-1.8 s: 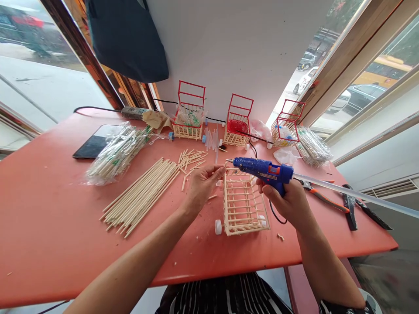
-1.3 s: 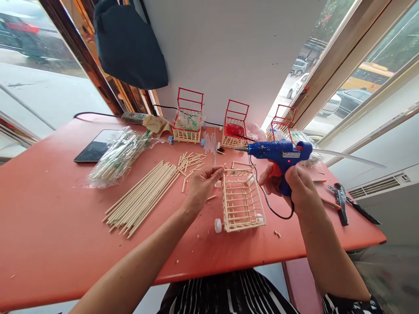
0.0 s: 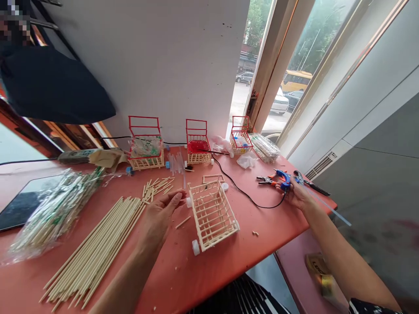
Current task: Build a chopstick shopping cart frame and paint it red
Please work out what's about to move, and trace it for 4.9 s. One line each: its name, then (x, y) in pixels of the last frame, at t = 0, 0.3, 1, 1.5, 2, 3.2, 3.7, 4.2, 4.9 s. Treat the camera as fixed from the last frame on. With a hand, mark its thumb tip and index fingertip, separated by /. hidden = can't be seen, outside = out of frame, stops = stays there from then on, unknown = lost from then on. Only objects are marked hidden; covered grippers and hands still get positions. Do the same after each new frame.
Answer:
small rectangular chopstick handle frame: (213, 179) (213, 179) (213, 179) (212, 177) (231, 165) (203, 169) stops
short chopstick piece: (183, 201) (179, 198) (180, 197) (180, 192) (177, 188) (189, 169) stops
left hand: (183, 193)/(184, 193) (181, 192)/(180, 192) (181, 192)/(181, 192) (181, 192)/(181, 191) (168, 186)/(168, 185) (190, 173)/(191, 174) stops

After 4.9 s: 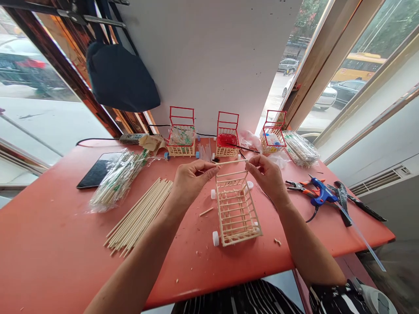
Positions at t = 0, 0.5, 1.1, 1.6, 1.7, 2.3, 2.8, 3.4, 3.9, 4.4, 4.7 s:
short chopstick piece: (218, 165) (219, 164) (219, 165) (218, 165) (218, 165) (217, 179) (218, 178) (217, 178) hidden hidden hidden
left hand: (221, 168)/(220, 169) (220, 168)/(220, 168) (219, 169)/(218, 168) (219, 169)/(218, 169) (219, 168)/(218, 168) (222, 181)/(217, 178) (223, 181)/(219, 180) (221, 181)/(217, 178) (217, 173)/(216, 171) stops

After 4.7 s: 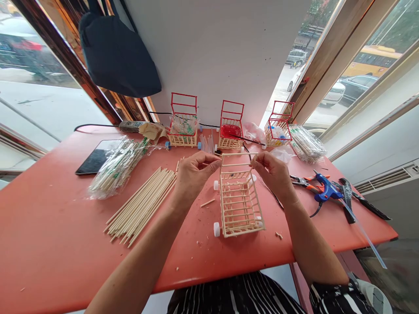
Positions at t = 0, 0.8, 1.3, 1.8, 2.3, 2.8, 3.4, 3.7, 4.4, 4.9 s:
left hand: (222, 161)/(221, 163) (223, 162)/(221, 163) (223, 162)/(222, 163) (223, 163)/(221, 163) (220, 163)/(219, 163) (227, 172)/(222, 171) stops

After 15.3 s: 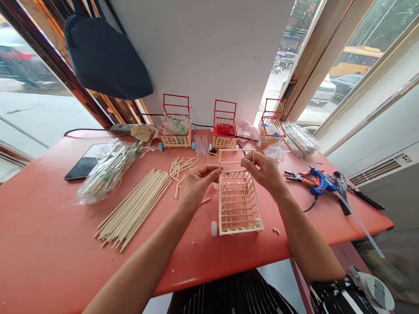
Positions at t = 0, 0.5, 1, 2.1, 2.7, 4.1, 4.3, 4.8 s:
left hand: (225, 169)/(222, 169) (227, 165)/(220, 160) (204, 165)/(202, 156) (222, 168)/(222, 167) (223, 169)/(221, 164) (216, 160)/(216, 162) stops

